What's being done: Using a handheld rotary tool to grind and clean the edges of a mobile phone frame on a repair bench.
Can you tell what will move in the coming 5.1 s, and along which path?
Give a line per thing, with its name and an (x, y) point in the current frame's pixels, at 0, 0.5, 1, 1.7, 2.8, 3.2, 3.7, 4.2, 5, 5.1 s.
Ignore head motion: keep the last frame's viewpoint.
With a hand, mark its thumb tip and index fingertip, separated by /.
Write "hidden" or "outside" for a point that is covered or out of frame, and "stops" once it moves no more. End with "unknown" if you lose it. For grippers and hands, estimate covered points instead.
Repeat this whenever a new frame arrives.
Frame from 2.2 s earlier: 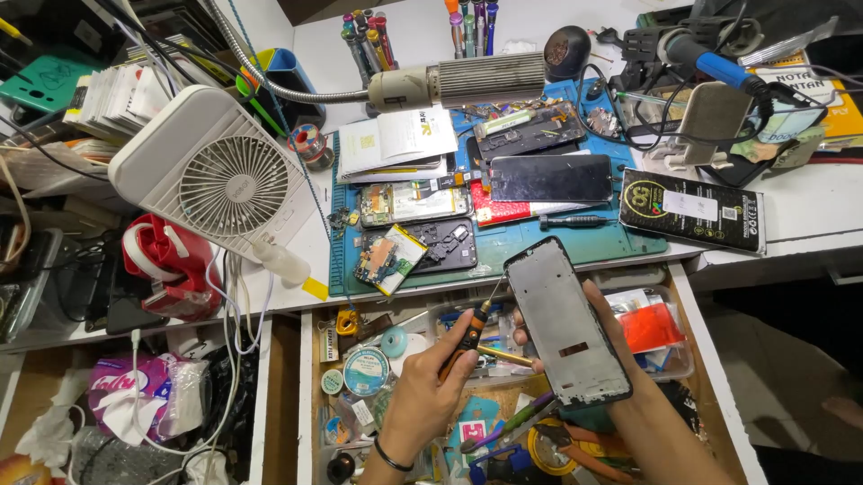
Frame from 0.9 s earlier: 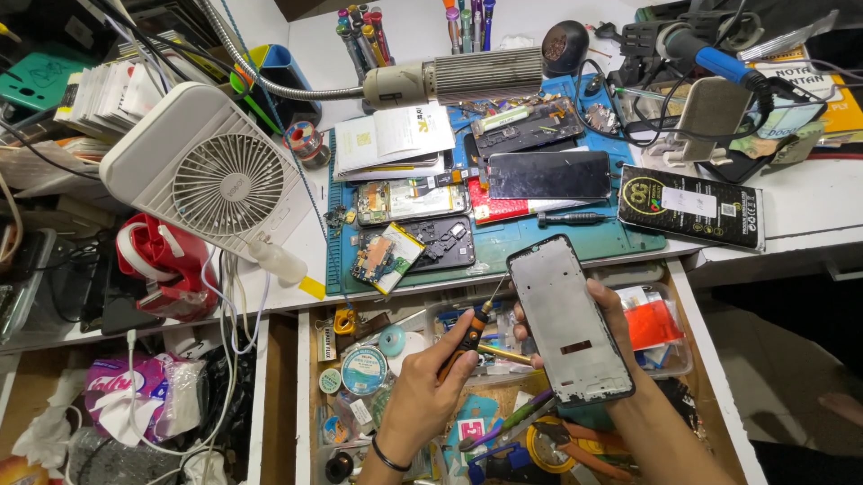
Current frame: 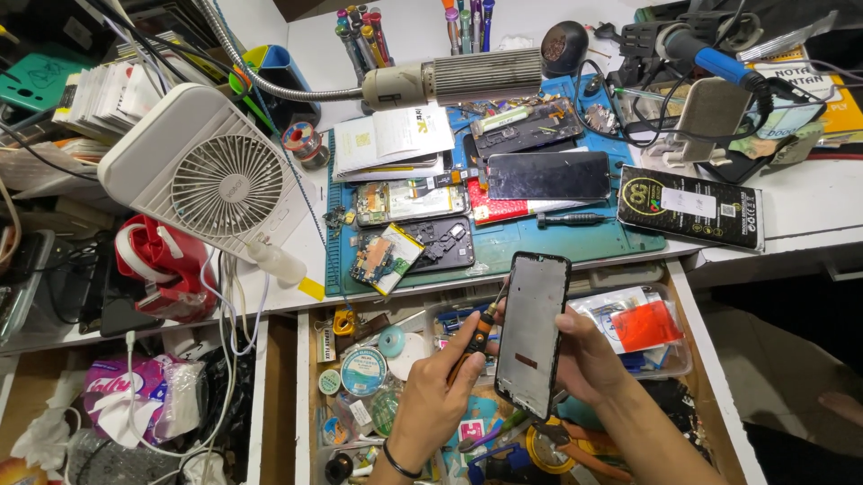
orange and black rotary tool: (473, 348) (474, 347) (477, 347) (477, 347) (406, 346) (367, 350) (448, 354) (525, 384) (542, 381) (543, 384)
phone frame with silver plate and black rim: (531, 331) (524, 335) (519, 337) (520, 338) (558, 306) (545, 271) (545, 251) stops
left hand: (478, 357)/(475, 311) (478, 355)/(473, 311) (479, 357)/(476, 312) (479, 357)/(474, 312) (426, 361)/(387, 309) (362, 355)/(380, 308) (482, 401)/(425, 298) (545, 433)/(509, 328) (560, 440)/(531, 339) (560, 437)/(531, 343)
right hand: (555, 318)/(507, 294) (546, 326)/(505, 297) (538, 331)/(508, 292) (542, 329)/(505, 296) (548, 328)/(551, 252) (539, 312)/(520, 245) (519, 286)/(519, 235) (524, 300)/(491, 280) (551, 284)/(527, 284) (555, 284)/(538, 291)

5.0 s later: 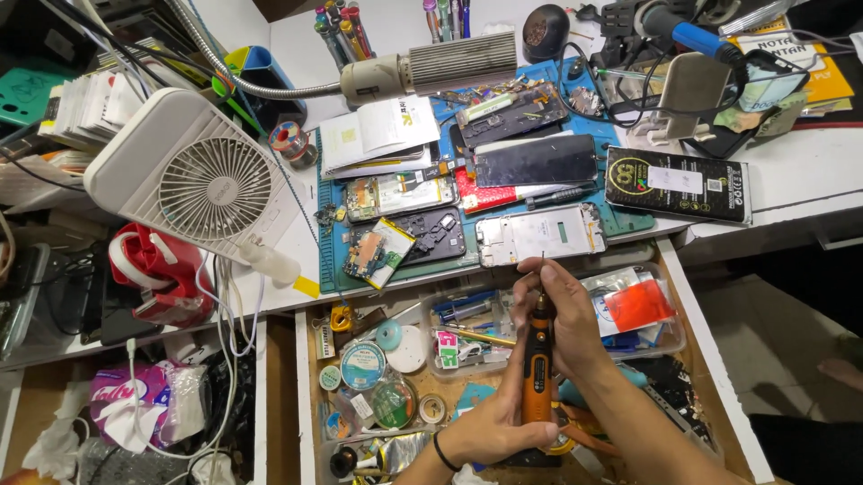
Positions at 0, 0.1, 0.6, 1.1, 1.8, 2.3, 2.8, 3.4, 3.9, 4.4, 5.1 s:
orange and black rotary tool: (538, 366) (539, 369) (542, 377) (541, 373) (500, 341) (473, 329) (460, 333) (441, 324) (445, 316) (452, 330) (460, 344)
phone frame with silver plate and black rim: (539, 236) (539, 236) (539, 236) (539, 236) (539, 236) (539, 236) (539, 239) (540, 282) (559, 287) (557, 280) (530, 283)
left hand: (556, 423)/(526, 326) (557, 420)/(526, 329) (552, 415)/(532, 336) (544, 413)/(534, 331) (513, 386)/(487, 308) (495, 368)/(455, 293) (487, 370)/(440, 294) (474, 370)/(418, 290) (471, 363)/(423, 284) (495, 349)/(468, 350) (512, 367)/(486, 318)
right hand: (542, 270)/(519, 271) (547, 270)/(530, 278) (567, 267)/(547, 280) (578, 255)/(559, 272) (681, 250)/(653, 246) (533, 281)/(540, 248) (537, 272)/(533, 242) (562, 279)/(523, 238) (609, 255)/(536, 242) (605, 263)/(546, 240) (528, 322)/(491, 272)

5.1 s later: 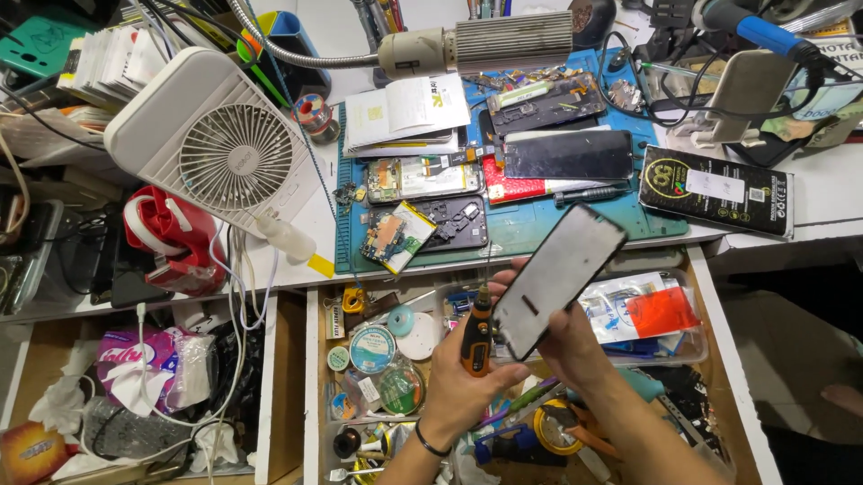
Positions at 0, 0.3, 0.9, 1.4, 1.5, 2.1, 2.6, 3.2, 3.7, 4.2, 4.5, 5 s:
orange and black rotary tool: (477, 337) (456, 330) (507, 343) (506, 342) (506, 342) (501, 341) (505, 342) (500, 334) (500, 333) (486, 325) (507, 341) (507, 343)
phone frame with silver plate and black rim: (558, 280) (635, 255) (688, 243) (673, 247) (660, 249) (638, 245) (632, 248) (591, 263) (590, 265) (662, 246) (701, 251) (697, 250)
left hand: (532, 364)/(505, 312) (458, 327)/(471, 312) (512, 357)/(517, 318) (511, 355)/(518, 321) (510, 356)/(520, 321) (509, 356)/(506, 308) (510, 357)/(513, 310) (506, 350)/(504, 304) (506, 350)/(503, 304) (496, 344)/(483, 295) (514, 360)/(510, 314) (513, 358)/(516, 315)
right hand: (555, 320)/(514, 265) (632, 283)/(585, 233) (657, 279)/(630, 219) (644, 287)/(613, 226) (643, 286)/(603, 230) (663, 276)/(594, 231) (654, 279)/(588, 234) (600, 299)/(553, 251) (593, 309)/(552, 257) (668, 271)/(625, 226) (671, 282)/(662, 225) (663, 286)/(638, 230)

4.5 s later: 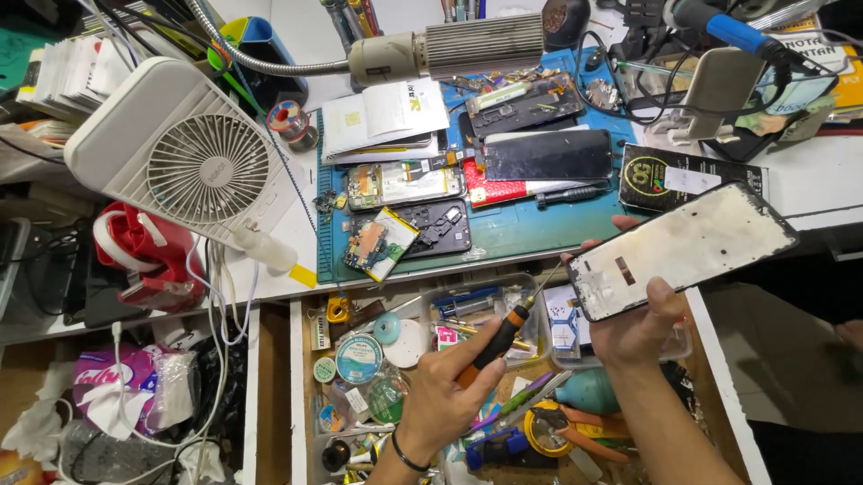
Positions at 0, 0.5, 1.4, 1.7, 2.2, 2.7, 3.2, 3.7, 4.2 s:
orange and black rotary tool: (492, 346) (492, 348) (500, 355) (495, 350) (492, 346) (501, 363) (497, 364) (488, 359) (484, 350)
phone frame with silver plate and black rim: (680, 251) (675, 251) (700, 304) (670, 323) (648, 328) (737, 264) (722, 290) (703, 306) (680, 304)
left hand: (500, 365)/(495, 318) (499, 363)/(500, 319) (501, 375)/(512, 329) (495, 367)/(502, 324) (494, 365)/(497, 319) (508, 381)/(512, 338) (498, 382)/(508, 341) (492, 374)/(500, 334) (489, 365)/(495, 324)
right hand: (651, 282)/(642, 225) (643, 287)/(618, 230) (616, 304)/(674, 232) (591, 324)/(658, 249) (576, 337)/(629, 258) (689, 294)/(682, 223) (655, 311)/(677, 237) (634, 321)/(650, 247) (618, 331)/(628, 248)

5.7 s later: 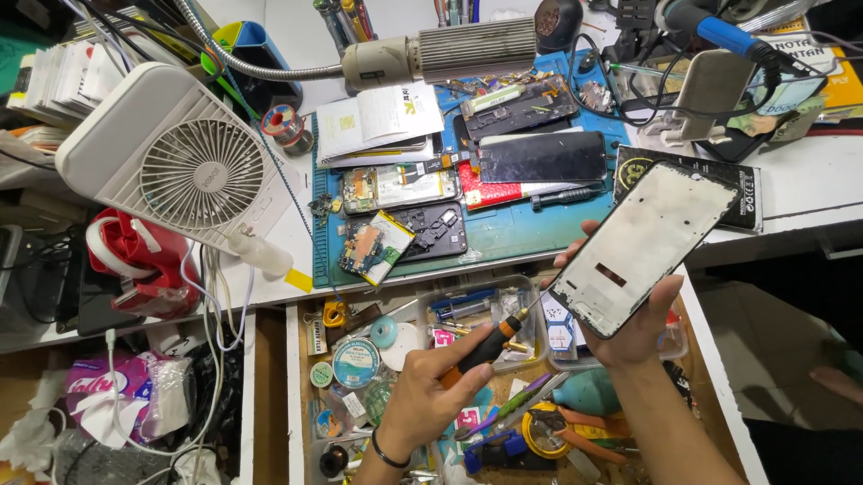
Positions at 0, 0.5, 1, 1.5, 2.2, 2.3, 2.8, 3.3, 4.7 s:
orange and black rotary tool: (480, 353) (480, 346) (480, 347) (479, 345) (471, 338) (474, 339) (475, 341) (475, 340) (461, 331)
phone frame with silver plate and black rim: (642, 249) (622, 252) (622, 252) (599, 252) (561, 273) (573, 265) (574, 264) (584, 259) (546, 281)
left hand: (487, 367)/(489, 324) (484, 362)/(488, 320) (486, 362)/(486, 319) (487, 361)/(483, 318) (480, 352)/(472, 307) (481, 355)/(475, 311) (483, 354)/(477, 312) (482, 358)/(477, 315) (471, 348)/(460, 304)
right hand: (677, 284)/(586, 229) (639, 296)/(569, 235) (641, 294)/(568, 236) (619, 284)/(553, 239) (582, 307)/(521, 259) (594, 294)/(532, 252) (593, 288)/(545, 244) (620, 274)/(540, 248) (580, 299)/(507, 272)

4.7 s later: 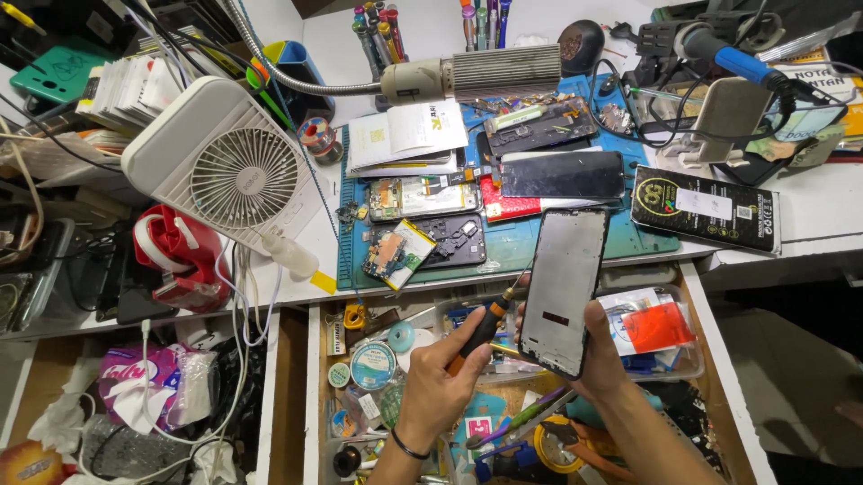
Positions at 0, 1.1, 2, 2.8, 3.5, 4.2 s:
orange and black rotary tool: (479, 335) (476, 336) (470, 336) (489, 340) (479, 337) (492, 349)
phone frame with silver plate and black rim: (564, 290) (620, 268) (580, 281) (561, 296) (565, 295) (589, 292)
left hand: (488, 352)/(478, 310) (488, 353)/(475, 307) (471, 351)/(471, 316) (497, 357)/(488, 310) (488, 354)/(478, 310) (497, 369)/(483, 321)
right hand: (597, 307)/(525, 280) (650, 285)/(575, 249) (627, 277)/(535, 274) (598, 296)/(524, 282) (608, 296)/(520, 283) (621, 306)/(552, 261)

